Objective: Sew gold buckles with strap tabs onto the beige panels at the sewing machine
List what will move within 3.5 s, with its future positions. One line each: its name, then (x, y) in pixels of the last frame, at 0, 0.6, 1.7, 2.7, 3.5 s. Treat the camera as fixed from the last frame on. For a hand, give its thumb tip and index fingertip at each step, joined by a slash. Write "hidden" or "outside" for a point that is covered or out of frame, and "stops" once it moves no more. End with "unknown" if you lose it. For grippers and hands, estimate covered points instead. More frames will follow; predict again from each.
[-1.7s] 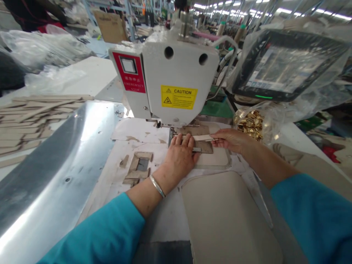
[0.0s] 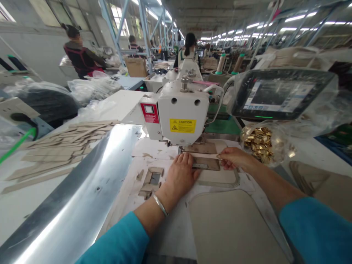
beige panel: (234, 229) (234, 229) (234, 229) (234, 229) (251, 252)
beige strap tab with gold buckle: (205, 155) (201, 155) (178, 150) (203, 152) hidden
left hand: (202, 170)/(196, 158) (187, 163)/(181, 157) (165, 157)/(159, 152) (190, 187)/(187, 182) (206, 212)/(213, 219)
right hand: (218, 156)/(220, 158) (215, 156)/(217, 158) (189, 152)/(191, 153) (217, 153)/(219, 154) unknown

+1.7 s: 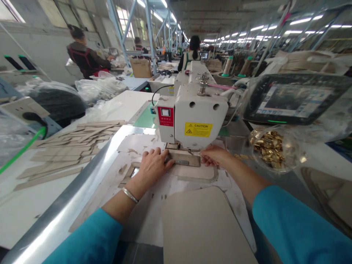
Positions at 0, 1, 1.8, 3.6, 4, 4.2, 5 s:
beige panel: (197, 163) (197, 163) hidden outside stops
beige panel: (203, 227) (203, 227) (267, 261) (222, 167) (216, 167) stops
beige strap tab with gold buckle: (187, 153) (212, 155) hidden hidden hidden hidden hidden
left hand: (174, 160)/(167, 155) (202, 192)/(198, 186) (220, 218)/(228, 226) (220, 212)/(209, 186) (217, 205)/(213, 186) stops
right hand: (198, 155)/(200, 156) (226, 157)/(228, 158) unknown

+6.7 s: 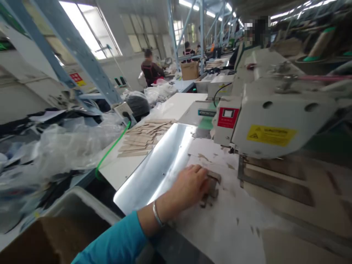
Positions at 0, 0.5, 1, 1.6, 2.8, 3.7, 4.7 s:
beige strap tab: hidden hidden hidden (282, 204) (302, 197) (294, 178) (282, 174)
gold buckle: hidden hidden outside outside (322, 197) (317, 185) (307, 179)

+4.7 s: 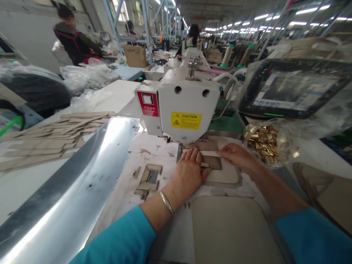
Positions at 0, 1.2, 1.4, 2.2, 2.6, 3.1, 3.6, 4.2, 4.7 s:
left hand: (208, 168)/(201, 152) (201, 167)/(194, 154) (201, 167)/(195, 155) (201, 167)/(195, 155) (201, 167)/(195, 155) (200, 167)/(195, 155) (205, 168)/(205, 155) (195, 168)/(194, 155) (190, 161)/(186, 153)

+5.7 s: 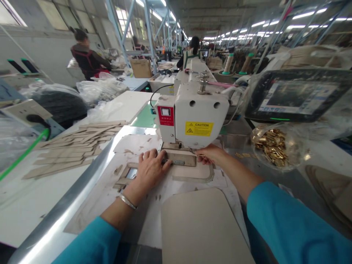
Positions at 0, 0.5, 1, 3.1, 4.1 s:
beige panel: (202, 227) (202, 227) (202, 227) (226, 168) (217, 164)
beige strap tab: (181, 152) (197, 153) (211, 154) hidden hidden
gold buckle: (196, 153) (214, 155) (229, 157) hidden hidden
left hand: (171, 160)/(166, 154) (186, 164)/(181, 154) (195, 176)/(190, 168) (226, 213)/(220, 190) (218, 203)/(215, 181)
right hand: (196, 155)/(196, 156) (211, 155)/(212, 156) (226, 156)/(229, 156) (244, 162)/(242, 154) (243, 199)/(238, 180)

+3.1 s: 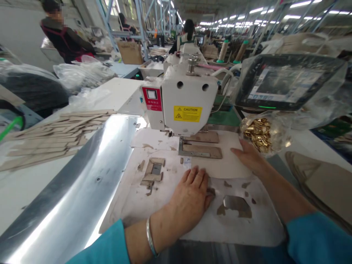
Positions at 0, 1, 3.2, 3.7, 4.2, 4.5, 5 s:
beige panel: (215, 155) (207, 151) (213, 152) stops
beige strap tab: hidden hidden hidden hidden hidden (196, 157) (211, 155)
gold buckle: hidden hidden hidden hidden (219, 147) (208, 153) (216, 155)
left hand: (212, 195)/(208, 175) (206, 186)/(203, 167) (199, 187)/(196, 177) (63, 158)/(70, 159) unknown
right hand: (232, 149)/(230, 143) (228, 182)/(225, 166) (259, 143)/(260, 147) (190, 138)/(190, 132) (221, 149)/(219, 148) (209, 156)/(206, 155) (218, 157)/(212, 155)

